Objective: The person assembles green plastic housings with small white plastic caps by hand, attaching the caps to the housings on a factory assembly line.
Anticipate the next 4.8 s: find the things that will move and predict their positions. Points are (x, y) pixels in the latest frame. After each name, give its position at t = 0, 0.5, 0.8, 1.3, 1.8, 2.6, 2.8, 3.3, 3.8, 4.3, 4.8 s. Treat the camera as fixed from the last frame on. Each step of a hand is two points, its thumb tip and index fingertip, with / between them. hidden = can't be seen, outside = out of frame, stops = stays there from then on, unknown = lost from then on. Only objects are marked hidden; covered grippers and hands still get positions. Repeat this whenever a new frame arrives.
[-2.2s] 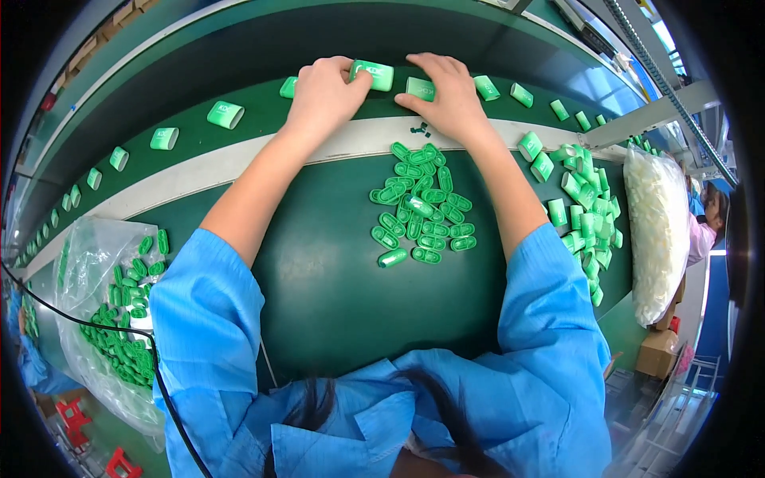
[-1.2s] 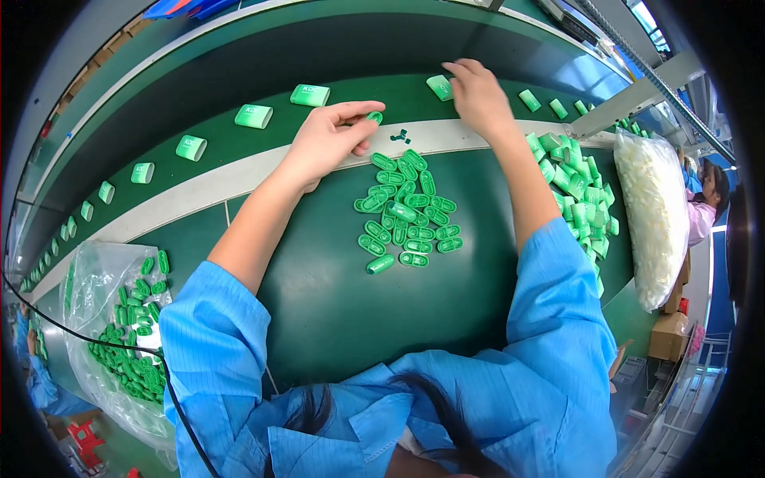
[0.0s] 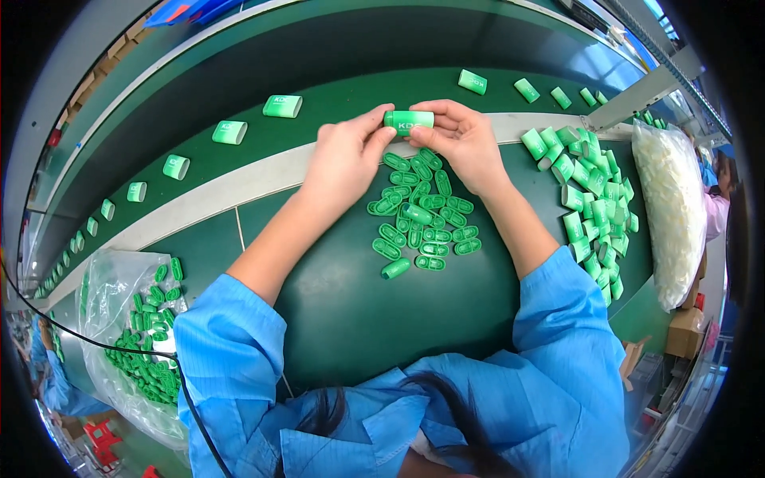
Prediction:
green plastic housing: (410, 122) (394, 109) (279, 118) stops
green plastic housing: (472, 81) (472, 81) (440, 82) (437, 125) (422, 137) (410, 141) (403, 144) (396, 119) (352, 104) stops
green plastic housing: (526, 90) (526, 90) (526, 90) (526, 90) (526, 90) (526, 90) (526, 90) (526, 90) (460, 98) (427, 131) (421, 138)
green oval cap: (388, 121) (376, 105) hidden hidden hidden hidden hidden hidden hidden hidden hidden
green oval cap: hidden hidden hidden (399, 157) (376, 128) (376, 132) (373, 130) (370, 114) hidden hidden hidden
left hand: (389, 132)/(387, 113) (378, 109)/(374, 101) (353, 101)/(351, 78) (382, 164)/(400, 137) (373, 134)/(379, 120) (376, 142)/(371, 123) (377, 144)/(376, 118) (370, 123)/(364, 105) (409, 148)/(422, 135) (373, 130)/(374, 112) (373, 137)/(375, 113)
right hand: (415, 130)/(411, 110) (409, 107)/(411, 88) (444, 92)/(438, 63) (427, 126)/(423, 115) (403, 141)/(400, 122) (401, 142)/(394, 124) (401, 143)/(395, 122) (397, 117)/(405, 101) (443, 105)/(445, 81) (406, 126)/(399, 118) (403, 134)/(396, 121)

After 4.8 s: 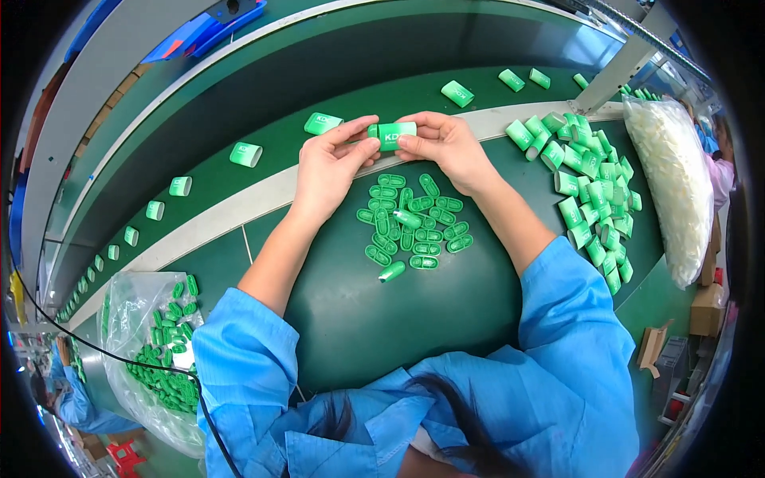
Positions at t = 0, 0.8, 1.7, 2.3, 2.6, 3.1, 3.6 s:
green plastic housing: (397, 136) (395, 137) (385, 144) (395, 138) (383, 128) (329, 119) (329, 119)
green plastic housing: (457, 93) (457, 93) (457, 93) (457, 93) (457, 93) (405, 110) (414, 132)
left hand: (375, 145)/(375, 122) (378, 143)/(378, 132) (383, 163)/(372, 139) (380, 158)/(381, 135) (381, 139)/(376, 134) (372, 140)/(376, 130) (395, 150)/(389, 144)
right hand: (402, 139)/(394, 128) (407, 144)/(400, 132) (399, 154)/(398, 139) (408, 139)/(403, 130) (399, 130)/(398, 118) (403, 118)/(404, 96) (414, 135)/(407, 126)

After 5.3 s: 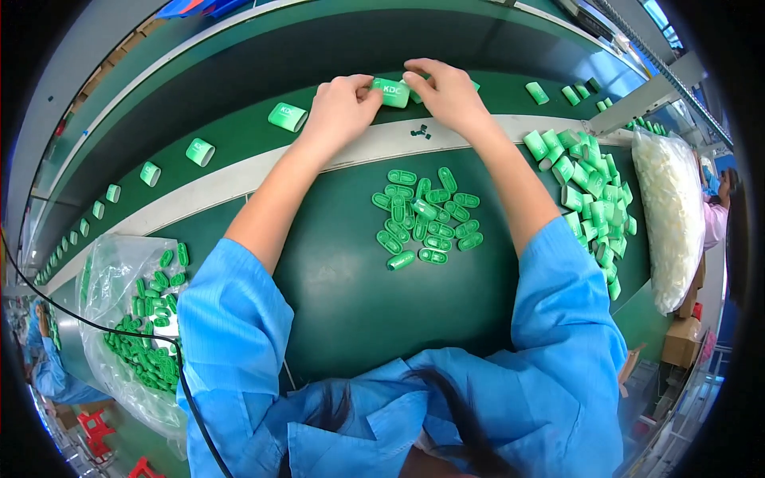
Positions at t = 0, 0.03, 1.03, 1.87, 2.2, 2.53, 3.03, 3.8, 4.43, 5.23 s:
green plastic housing: (390, 92) (386, 93) (301, 106) stops
green plastic housing: (416, 94) (416, 94) (426, 135) (404, 118) (366, 110) stops
green plastic housing: (525, 88) (525, 88) (525, 88) (525, 88) (396, 85) (431, 95) (433, 127) (423, 129) (363, 108) (363, 108)
green plastic housing: (537, 93) (537, 93) (537, 93) (537, 93) (537, 93) (537, 93) (537, 93) (537, 93) (450, 91) (441, 132)
green oval cap: hidden hidden (403, 131) (385, 115) hidden hidden hidden hidden hidden hidden
green oval cap: hidden hidden (382, 208) (382, 208) (382, 208) (390, 201) (404, 122) (402, 125) hidden hidden
green oval cap: hidden hidden hidden hidden hidden hidden (423, 169) (423, 169) (423, 169) (412, 126)
left hand: (375, 93)/(373, 86) (372, 88)/(370, 79) (404, 137)/(403, 130) (387, 124)/(382, 115) (356, 112)/(352, 94) (388, 208)/(396, 188) (405, 129)/(406, 109) (403, 139)/(399, 121) (414, 125)/(392, 118) (414, 134)/(416, 114)
right hand: (405, 83)/(406, 66) (406, 76)/(407, 57) (427, 143)/(424, 126) (408, 124)/(408, 104) (403, 96)/(399, 67) (416, 110)/(426, 84) (427, 127)/(420, 117) (424, 136)/(419, 118) (451, 86)/(449, 72) (437, 139)/(433, 121)

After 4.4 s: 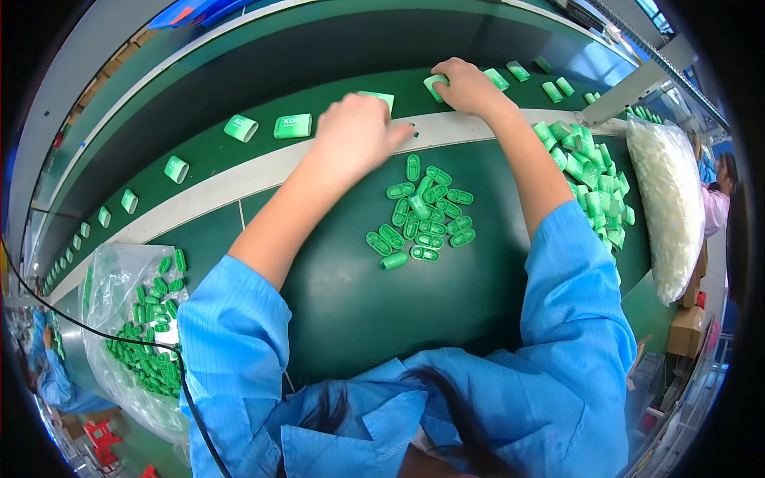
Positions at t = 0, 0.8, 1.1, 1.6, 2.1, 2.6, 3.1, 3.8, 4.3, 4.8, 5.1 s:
green plastic housing: (436, 86) (421, 129) (418, 129) (409, 130) (390, 98) (290, 119) stops
green plastic housing: (496, 79) (496, 79) (496, 79) (496, 79) (443, 73) (450, 101) (416, 129) (407, 141) (373, 87) (358, 89) (358, 89)
green plastic housing: (518, 71) (518, 71) (518, 71) (518, 71) (518, 71) (518, 71) (518, 71) (518, 71) (486, 83) (471, 90) (507, 129)
green plastic housing: (552, 92) (552, 92) (552, 92) (552, 92) (552, 92) (552, 92) (552, 92) (552, 92) (552, 92) (543, 112) (538, 124)
green oval cap: (412, 167) (398, 124) (401, 125) (396, 125) hidden hidden hidden hidden hidden hidden hidden
green oval cap: (400, 190) (400, 190) (400, 190) (400, 190) (400, 190) (401, 177) (396, 124) (397, 132) hidden hidden hidden
pile of green oval caps: (423, 215) (423, 215) (423, 215) (423, 215) (423, 215) (423, 215) (423, 215) (423, 215) (434, 213) (419, 177) (419, 177)
left hand: (400, 124)/(378, 117) (400, 133)/(402, 112) (403, 136)/(403, 118) (399, 145)/(391, 123) (382, 97)/(374, 88) (397, 184)/(404, 163) (398, 133)/(397, 122) (397, 143)/(396, 125) (444, 256)/(463, 206) (404, 140)/(419, 118) (399, 147)/(406, 134)
right hand: (439, 81)/(437, 68) (424, 136)/(419, 118) (426, 133)/(420, 117) (414, 137)/(414, 118) (441, 64)/(439, 52) (454, 104)/(455, 82) (422, 132)/(417, 120) (419, 141)/(417, 121) (385, 69)/(392, 60) (459, 90)/(468, 82) (500, 123)/(510, 113)

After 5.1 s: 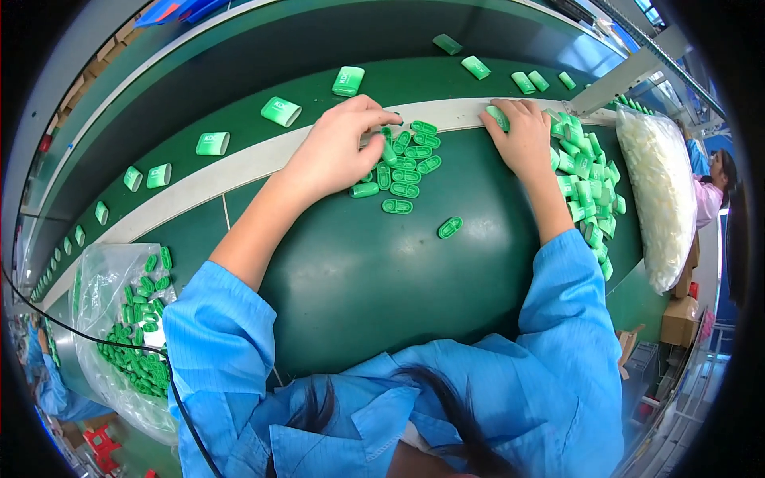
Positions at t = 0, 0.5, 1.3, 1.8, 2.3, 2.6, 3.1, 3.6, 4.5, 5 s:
green plastic housing: (476, 67) (459, 73) (407, 95) (404, 96) (393, 83) (189, 148) stops
green plastic housing: (447, 44) (435, 40) (450, 66) (450, 66) (450, 66) (428, 68) (424, 98) (415, 101) (407, 100) (379, 80)
green plastic housing: (522, 82) (522, 82) (522, 82) (522, 82) (522, 82) (522, 82) (522, 82) (522, 82) (522, 82) (426, 77)
green oval cap: (387, 146) (400, 141) (378, 99) (385, 110) hidden hidden hidden hidden hidden hidden
left hand: (389, 136)/(395, 123) (401, 156)/(403, 124) (381, 109)/(379, 95) (382, 121)/(383, 101) (374, 88)/(367, 86) (397, 122)/(378, 118) (397, 112)/(394, 96) (393, 111)/(392, 98) (395, 127)/(388, 104) (369, 83)/(358, 71)
right hand: (488, 113)/(498, 104) (435, 39)/(437, 29) (404, 107)/(398, 98) (407, 120)/(403, 102) (416, 91)/(415, 77) (427, 74)/(428, 55) (420, 106)/(414, 99) (415, 117)/(409, 101) (411, 121)/(406, 103) (416, 73)/(419, 57)

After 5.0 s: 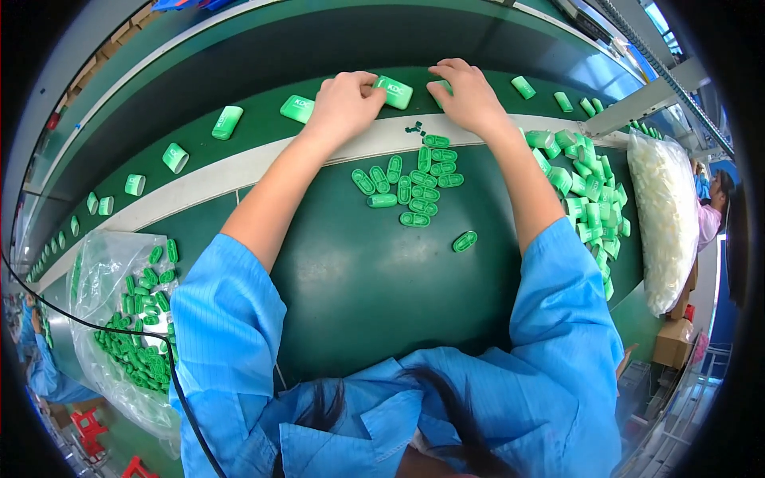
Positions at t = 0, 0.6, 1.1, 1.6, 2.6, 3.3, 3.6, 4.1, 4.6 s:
green plastic housing: (393, 92) (259, 121) stops
green plastic housing: (441, 88) (433, 117) (409, 129) (408, 129) (341, 84) (314, 84) stops
green plastic housing: (533, 95) (533, 95) (533, 95) (533, 95) (391, 91) (409, 123) (406, 126) (405, 131) (375, 93)
green oval cap: hidden (397, 149) (383, 121) (388, 125) hidden hidden hidden hidden hidden
left hand: (382, 90)/(371, 76) (387, 162)/(377, 140) (385, 133)/(382, 121) (388, 134)/(388, 116) (336, 107)/(336, 81) (384, 131)/(382, 121) (387, 127)/(388, 112) (390, 142)/(390, 122) (358, 94)/(360, 85)
right hand: (431, 82)/(435, 65) (430, 122)/(440, 92) (416, 132)/(415, 119) (416, 136)/(413, 119) (393, 85)/(395, 70) (415, 126)/(413, 112) (414, 129)/(410, 114) (416, 136)/(414, 114) (402, 79)/(401, 64)

